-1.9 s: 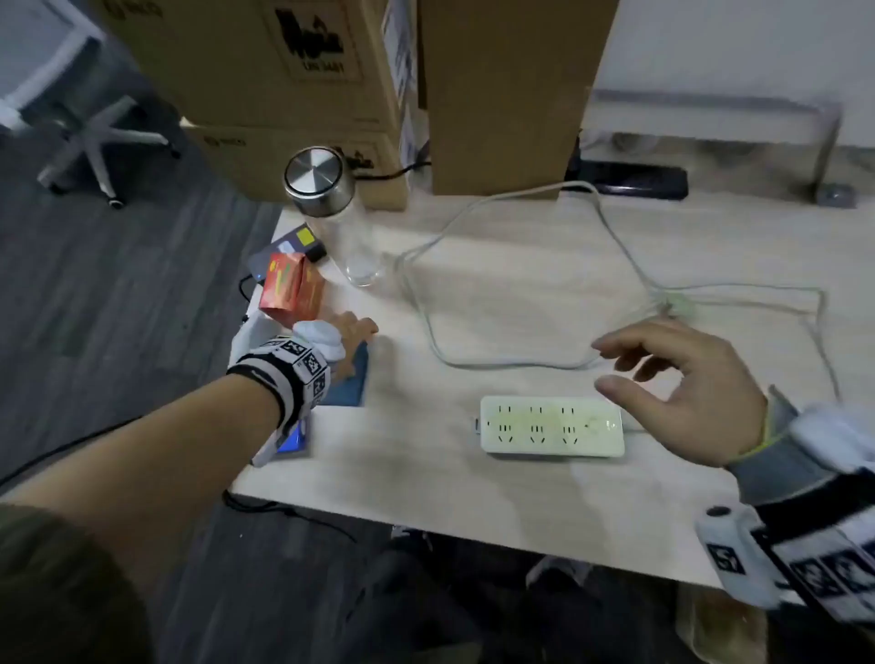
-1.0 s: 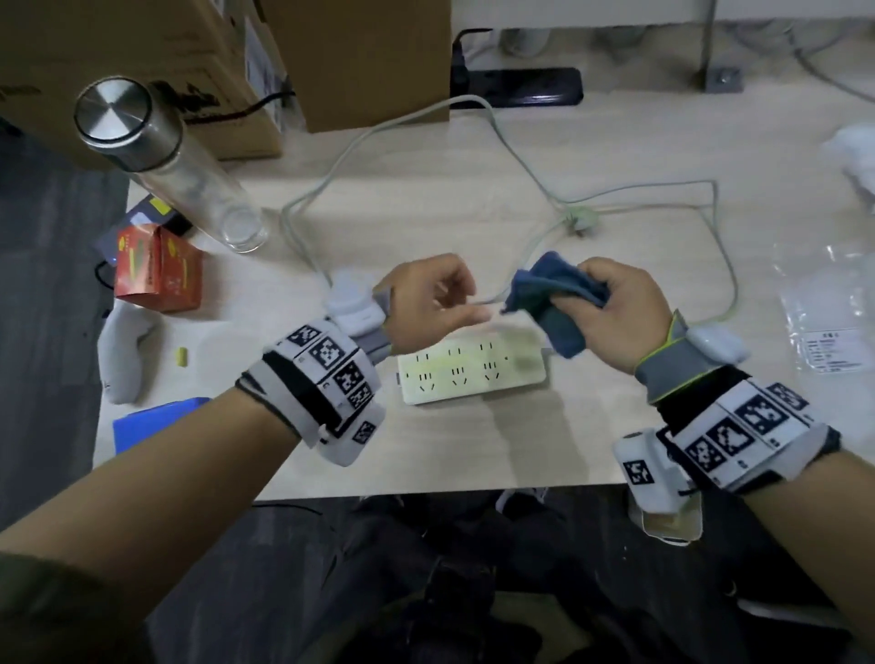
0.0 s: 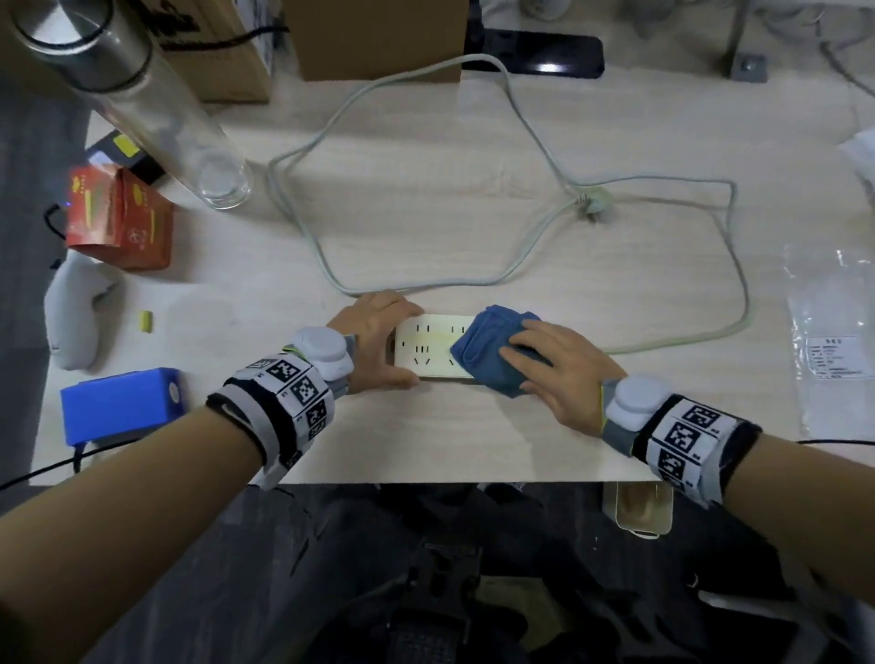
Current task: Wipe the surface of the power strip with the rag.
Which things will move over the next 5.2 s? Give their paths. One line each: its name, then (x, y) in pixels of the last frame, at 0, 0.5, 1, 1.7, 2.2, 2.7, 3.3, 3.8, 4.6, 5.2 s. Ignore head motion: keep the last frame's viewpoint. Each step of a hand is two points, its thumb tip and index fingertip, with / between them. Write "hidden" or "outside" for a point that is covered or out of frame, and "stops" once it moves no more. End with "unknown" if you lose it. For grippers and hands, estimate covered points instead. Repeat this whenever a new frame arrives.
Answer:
blue rag: (492, 346) (470, 343) (414, 342) (424, 332) (510, 328) (480, 340) (427, 345) (499, 346) (465, 346) (507, 345)
white power strip: (462, 346) (455, 347) (474, 344) (480, 340) (471, 346) (465, 345) (481, 346) (460, 348) (471, 348) (464, 348)
left hand: (417, 383)/(418, 314) (417, 381)/(415, 317) (428, 380)/(415, 325) (430, 380)/(415, 329) (420, 379)/(422, 316) (417, 379)/(420, 318) (427, 384)/(425, 330) (416, 383)/(416, 317) stops
right hand: (523, 380)/(505, 347) (495, 356)/(478, 344) (428, 374)/(409, 355) (445, 374)/(414, 348) (543, 317)/(523, 317) (505, 350)/(493, 321) (445, 381)/(417, 357) (528, 378)/(494, 348) (497, 381)/(461, 354) (533, 376)/(499, 348)

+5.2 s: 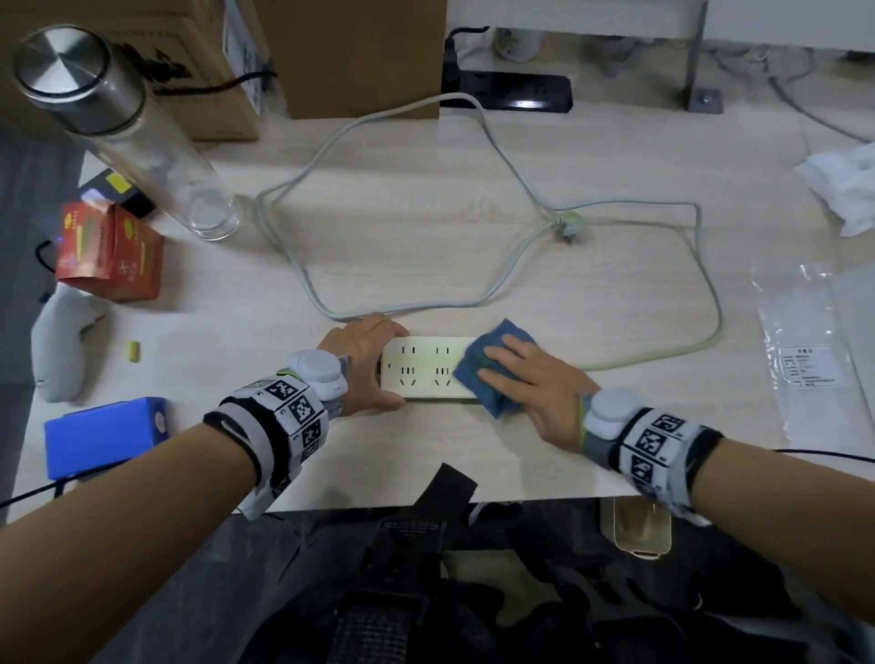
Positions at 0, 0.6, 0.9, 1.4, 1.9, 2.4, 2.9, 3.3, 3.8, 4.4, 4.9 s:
blue rag: (492, 364) (500, 359) (407, 360) (506, 346) (450, 356) (505, 360) (536, 325) (535, 316) (427, 331) (510, 330) (494, 336)
white power strip: (450, 368) (452, 366) (463, 363) (460, 368) (449, 373) (458, 372) (456, 351) (460, 353) (466, 337) (459, 352) (452, 350)
left hand: (405, 404)/(406, 342) (406, 401)/(404, 338) (409, 404)/(403, 347) (408, 401)/(405, 335) (408, 387)/(401, 349) (407, 384)/(388, 349) (416, 389)/(408, 315) (416, 375)/(416, 344) (405, 359)/(399, 348) (410, 330)/(409, 321) (406, 394)/(397, 316)
right hand: (520, 394)/(484, 367) (522, 382)/(498, 361) (417, 404)/(398, 380) (526, 356)/(513, 345) (482, 379)/(465, 351) (548, 384)/(521, 352) (560, 325)/(540, 310) (562, 323)/(543, 301) (433, 385)/(411, 345) (539, 334)/(524, 322) (519, 349)/(503, 325)

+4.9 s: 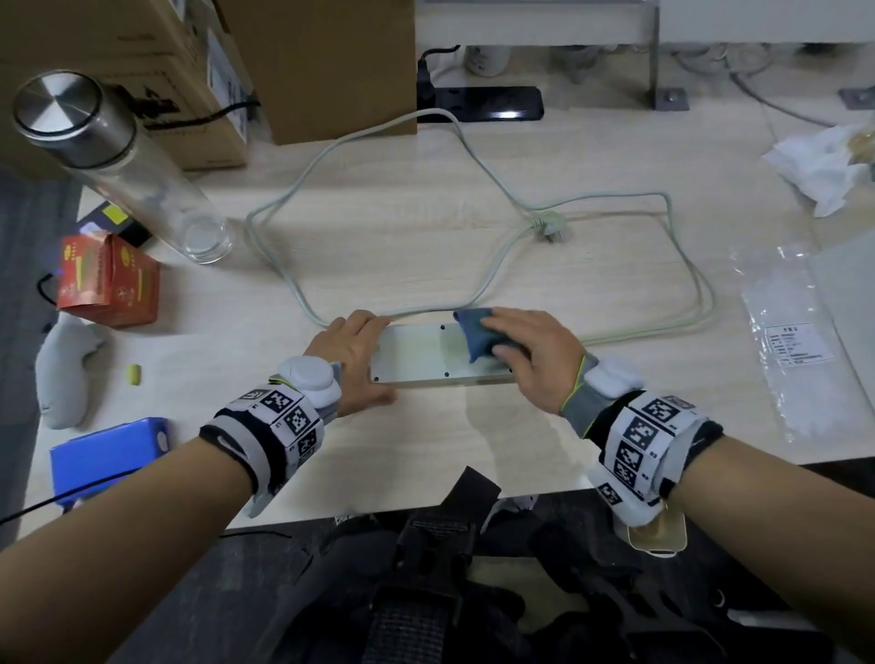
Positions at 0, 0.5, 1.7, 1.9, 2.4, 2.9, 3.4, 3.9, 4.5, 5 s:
blue rag: (481, 334) (426, 357) (485, 354) (459, 356) (477, 353) (390, 358) (430, 356) (491, 356) (494, 356) (574, 305)
white power strip: (443, 352) (432, 356) (437, 354) (434, 355) (437, 356) (447, 350) (443, 356) (443, 356) (442, 360) (468, 358)
left hand: (400, 397)/(387, 322) (397, 395)/(389, 331) (394, 392)/(385, 329) (394, 393)/(387, 330) (394, 393)/(387, 331) (400, 393)/(389, 338) (398, 393)/(388, 332) (399, 391)/(392, 331) (397, 396)/(387, 335) (481, 398)/(477, 317)
right hand: (506, 344)/(489, 322) (450, 354)/(438, 353) (513, 386)/(485, 344) (482, 393)/(462, 351) (501, 385)/(477, 340) (416, 396)/(390, 356) (449, 397)/(420, 355) (512, 387)/(487, 348) (528, 380)/(492, 348) (599, 306)/(580, 301)

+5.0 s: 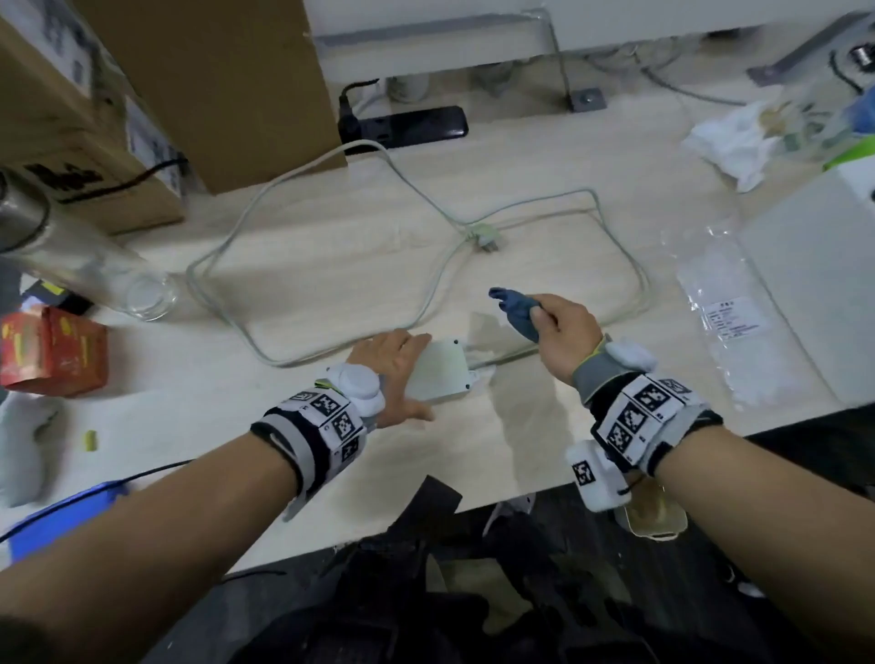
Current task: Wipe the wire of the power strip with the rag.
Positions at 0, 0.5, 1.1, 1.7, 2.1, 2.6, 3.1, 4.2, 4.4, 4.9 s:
blue rag: (517, 311) (554, 277) (476, 244) (457, 239) (498, 247) (525, 218) (512, 263) (510, 249) (577, 224) (498, 237)
white power strip: (421, 375) (401, 311) (405, 300) (406, 348) (425, 314) (425, 334) (438, 328) (256, 450) stops
power strip cord with plug: (342, 148) (342, 148) (357, 143) (362, 139) (366, 140) (382, 148) (385, 144) (390, 153) (400, 167) (396, 173)
left hand: (437, 414)/(426, 334) (424, 347)/(401, 276) (430, 319)/(425, 264) (454, 308)/(428, 279) (449, 314)/(438, 283) (440, 327)/(433, 281) (458, 332)/(442, 307) (491, 298)/(457, 326) (474, 338)/(430, 352) (493, 280)/(460, 301)
right hand: (539, 309)/(522, 305) (581, 260)/(568, 293) (491, 216)/(480, 232) (476, 222)/(454, 234) (517, 230)/(504, 232) (542, 198)/(524, 218) (530, 253)/(511, 253) (523, 231)/(508, 241) (583, 214)/(571, 214) (504, 226)/(484, 238)

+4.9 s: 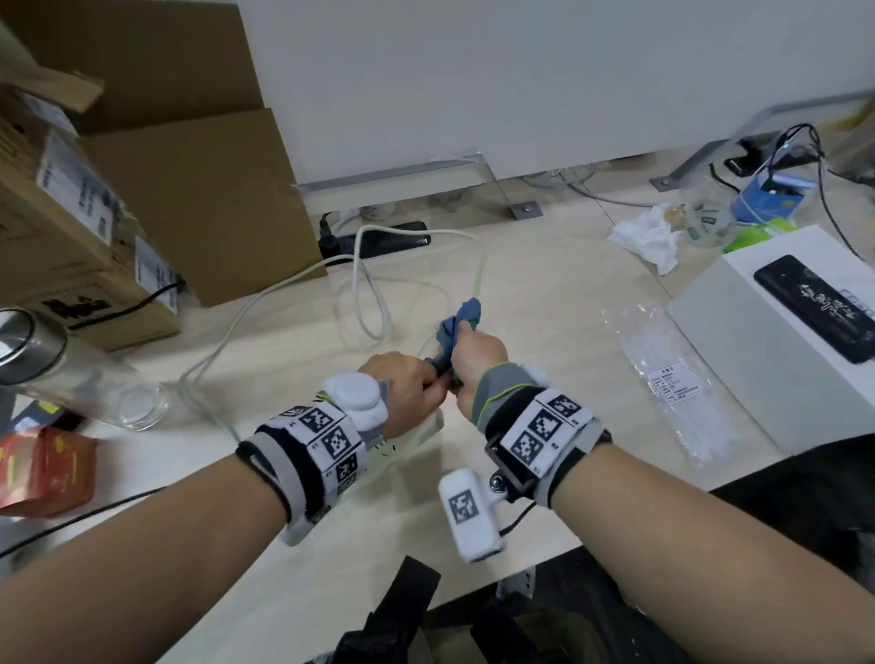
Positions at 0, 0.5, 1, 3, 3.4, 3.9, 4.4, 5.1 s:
blue rag: (454, 335) (512, 314) (506, 325) (568, 266) (483, 262) (446, 311) (482, 268) (438, 297)
power strip cord with plug: (366, 281) (373, 290) (371, 297) (455, 332) (412, 329) (418, 345) (389, 335) (396, 332)
left hand: (452, 374)/(426, 394) (420, 455)/(379, 459) (386, 480)/(367, 490) (372, 363)/(368, 397) (353, 353)/(374, 325) (405, 342)/(377, 378) (323, 352)/(305, 375) (385, 328)/(356, 359)
right hand: (458, 327)/(443, 337) (521, 300)/(505, 303) (516, 309)/(496, 322) (575, 253)/(578, 260) (494, 245)/(474, 257) (451, 289)/(447, 299) (489, 257)/(482, 261) (445, 279)/(442, 284)

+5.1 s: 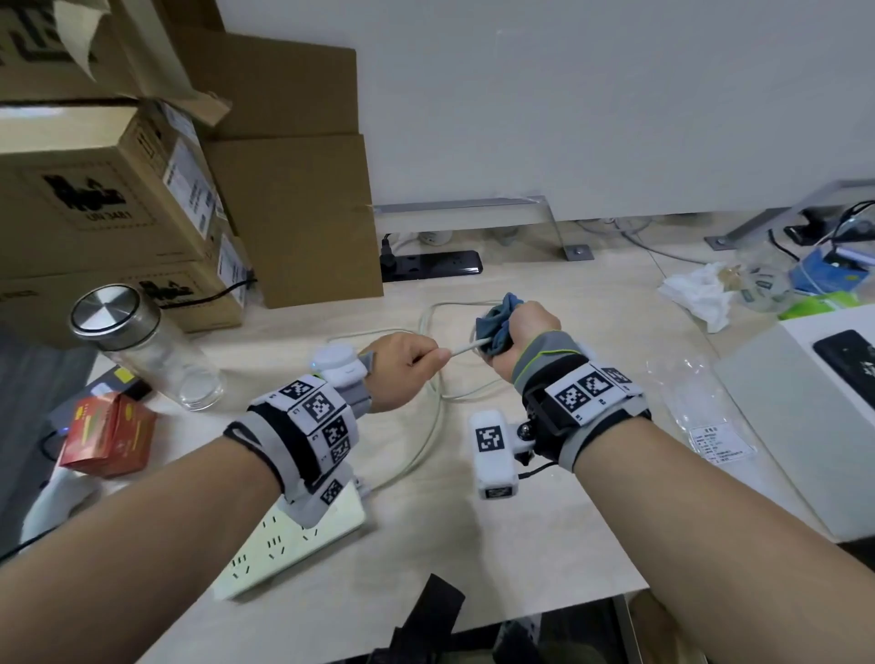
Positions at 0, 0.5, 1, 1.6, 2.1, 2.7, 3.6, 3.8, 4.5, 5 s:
blue rag: (496, 324) (556, 313) (500, 332) (521, 316) (497, 337) (532, 326) (551, 318) (520, 309) (486, 325) (502, 335)
power strip cord with plug: (454, 352) (441, 375) (464, 361) (441, 402) (449, 364) (438, 396) (441, 379) (436, 381) (444, 367) (443, 407)
left hand: (447, 347)/(415, 372) (375, 379)/(357, 399) (469, 344)/(460, 381) (382, 414)/(368, 415) (464, 361)/(457, 396) (362, 425)/(353, 442) (386, 386)/(359, 407) (364, 391)/(357, 398) (440, 352)/(410, 376) (405, 411)/(400, 413)
right hand: (504, 309)/(503, 313) (571, 303)/(568, 310) (506, 320)/(501, 322) (533, 295)/(520, 306) (505, 327)/(514, 325) (541, 308)/(531, 312) (565, 310)/(563, 308) (531, 291)/(517, 299) (489, 317)/(491, 316) (507, 323)/(501, 327)

